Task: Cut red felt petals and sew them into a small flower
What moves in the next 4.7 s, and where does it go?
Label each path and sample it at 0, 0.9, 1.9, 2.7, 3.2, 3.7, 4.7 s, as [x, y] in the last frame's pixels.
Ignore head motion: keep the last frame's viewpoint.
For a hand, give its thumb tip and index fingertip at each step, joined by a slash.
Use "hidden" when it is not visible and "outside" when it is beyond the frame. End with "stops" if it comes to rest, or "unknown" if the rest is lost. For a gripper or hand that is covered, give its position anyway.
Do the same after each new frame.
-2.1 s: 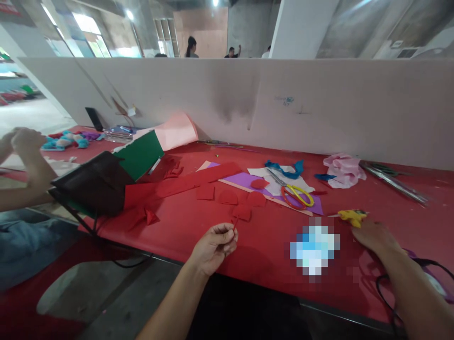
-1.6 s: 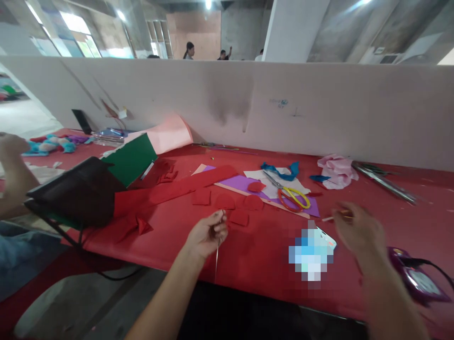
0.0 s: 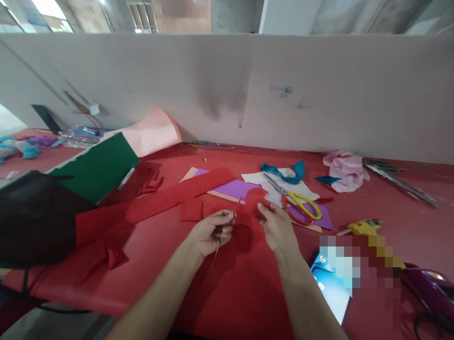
thin wire stem with red tip: [224, 236] [223, 239] [224, 235] [228, 221] [229, 219] [235, 216] [243, 213]
red felt petal: [255, 203] [248, 205] [245, 209] [245, 209] [247, 208] [253, 209] [261, 207]
left hand: [233, 217]/[230, 217] [235, 217]/[231, 218] [234, 215]/[231, 211] [234, 213]/[230, 212] [235, 210]/[233, 211] [237, 213]/[240, 214] [247, 213]/[245, 211]
right hand: [257, 203]/[259, 199] [249, 205]/[252, 203] [249, 206]/[251, 203] [247, 207]/[247, 203] [238, 211]/[239, 206] [243, 208]/[247, 204] [250, 206]/[255, 200]

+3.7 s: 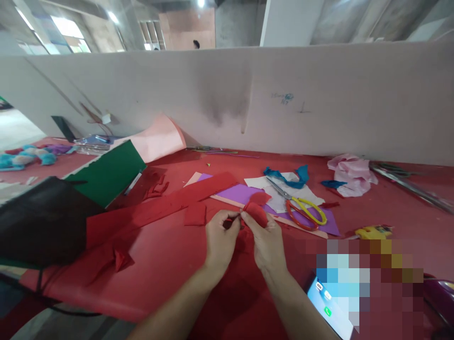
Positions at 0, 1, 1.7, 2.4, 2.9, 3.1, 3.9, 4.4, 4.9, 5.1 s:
red felt petal: [255, 213] [263, 212] [262, 210] [261, 209] [259, 207] [258, 206] [254, 203] stops
left hand: [240, 218]/[242, 218] [250, 218]/[248, 215] [250, 215]/[250, 216] [250, 217]/[249, 217] [251, 217]/[249, 219] [250, 217]/[249, 218] [248, 214]/[244, 210] [245, 215]/[244, 212] [246, 217]/[242, 214] [248, 218]/[245, 214]
right hand: [245, 212]/[249, 208] [253, 210]/[258, 205] [251, 211]/[251, 213] [249, 212]/[249, 214] [249, 211]/[248, 213] [249, 211]/[250, 214] [250, 211]/[249, 206] stops

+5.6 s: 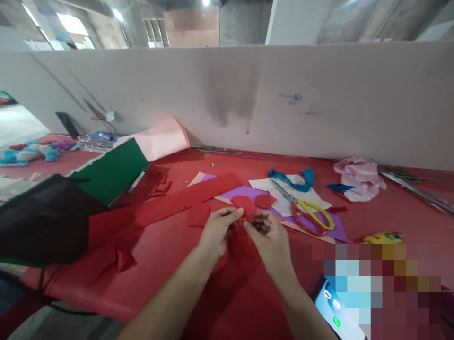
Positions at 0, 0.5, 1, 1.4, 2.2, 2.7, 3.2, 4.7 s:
red felt petal: [244, 207] [242, 208] [246, 206] [246, 210] [246, 209] [246, 210] [243, 211] [233, 204]
left hand: [246, 211]/[240, 215] [245, 210]/[239, 217] [248, 214]/[244, 216] [249, 216]/[240, 218] [249, 216]/[245, 216] [253, 219]/[252, 217] [251, 220]/[244, 219] [242, 212]/[237, 214]
right hand: [246, 221]/[253, 217] [250, 223]/[245, 222] [251, 222]/[247, 221] [247, 220]/[257, 210] [248, 220]/[246, 224] [252, 218]/[249, 227] [250, 221]/[247, 220] [241, 225]/[242, 230]

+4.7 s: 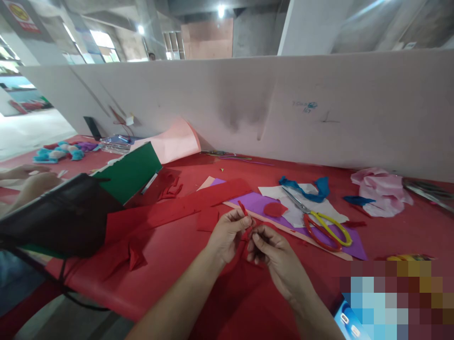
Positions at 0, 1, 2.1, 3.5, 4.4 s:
thin wire stem with red tip: [253, 234] [248, 244] [242, 237] [225, 224] [233, 228]
red felt petal: [244, 211] [240, 205] [243, 204] [234, 201] [238, 204]
left hand: [254, 220]/[247, 221] [241, 211]/[237, 214] [245, 216]/[241, 218] [233, 209]/[229, 212] [239, 214]/[234, 213]
right hand: [252, 234]/[252, 238] [241, 242]/[238, 245] [238, 247]/[233, 251] [280, 227]/[278, 225] [256, 245]/[256, 235]

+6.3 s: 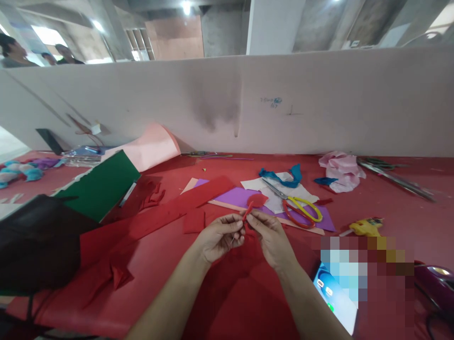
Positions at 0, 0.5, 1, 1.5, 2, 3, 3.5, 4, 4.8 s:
thin wire stem with red tip: [240, 231] [239, 232] [237, 232] [237, 232] [232, 251] [236, 249] [240, 246] [246, 235] [210, 256]
red felt petal: [248, 212] [247, 211] [247, 211] [248, 211] [248, 211] [249, 210] [250, 212] [251, 213] [263, 213]
left hand: [243, 225]/[241, 222] [242, 225]/[239, 220] [242, 224]/[242, 222] [243, 225]/[241, 222] [244, 224]/[242, 221] [246, 225]/[245, 222] [248, 225]/[245, 222] [248, 227]/[245, 224] [217, 222]/[216, 220]
right hand: [248, 217]/[245, 214] [250, 216]/[249, 212] [246, 219]/[247, 215] [246, 219]/[246, 217] [250, 214]/[248, 213] [252, 213]/[250, 213] [251, 213]/[249, 215] [257, 211]/[255, 210] [265, 210]/[263, 208]

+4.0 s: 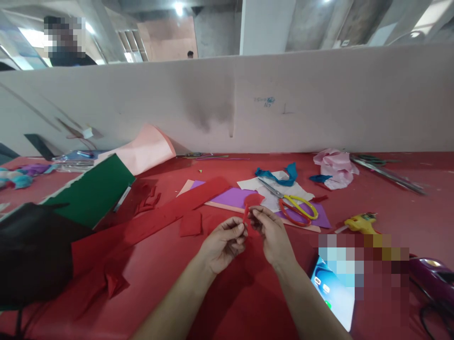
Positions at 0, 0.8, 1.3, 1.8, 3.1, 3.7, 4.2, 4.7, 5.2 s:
thin wire stem with red tip: [243, 236] [207, 258] [207, 266] [203, 279] [200, 279] [202, 276] [203, 271] [206, 261] [205, 260]
red felt petal: [247, 213] [259, 213] hidden hidden hidden hidden hidden hidden hidden
left hand: [244, 227]/[241, 224] [213, 223]/[213, 222] [209, 247]/[208, 244] [208, 248]/[207, 245] [205, 244]/[202, 244] [205, 243]/[203, 244] [207, 235]/[202, 237] [214, 227]/[205, 233] [213, 229]/[204, 230]
right hand: [253, 211]/[251, 210] [261, 209]/[259, 207] [235, 225]/[233, 222] [231, 228]/[229, 228] [226, 227]/[224, 226] [223, 222]/[223, 223] [226, 221]/[224, 222] [225, 223]/[223, 227] [222, 221]/[225, 217]

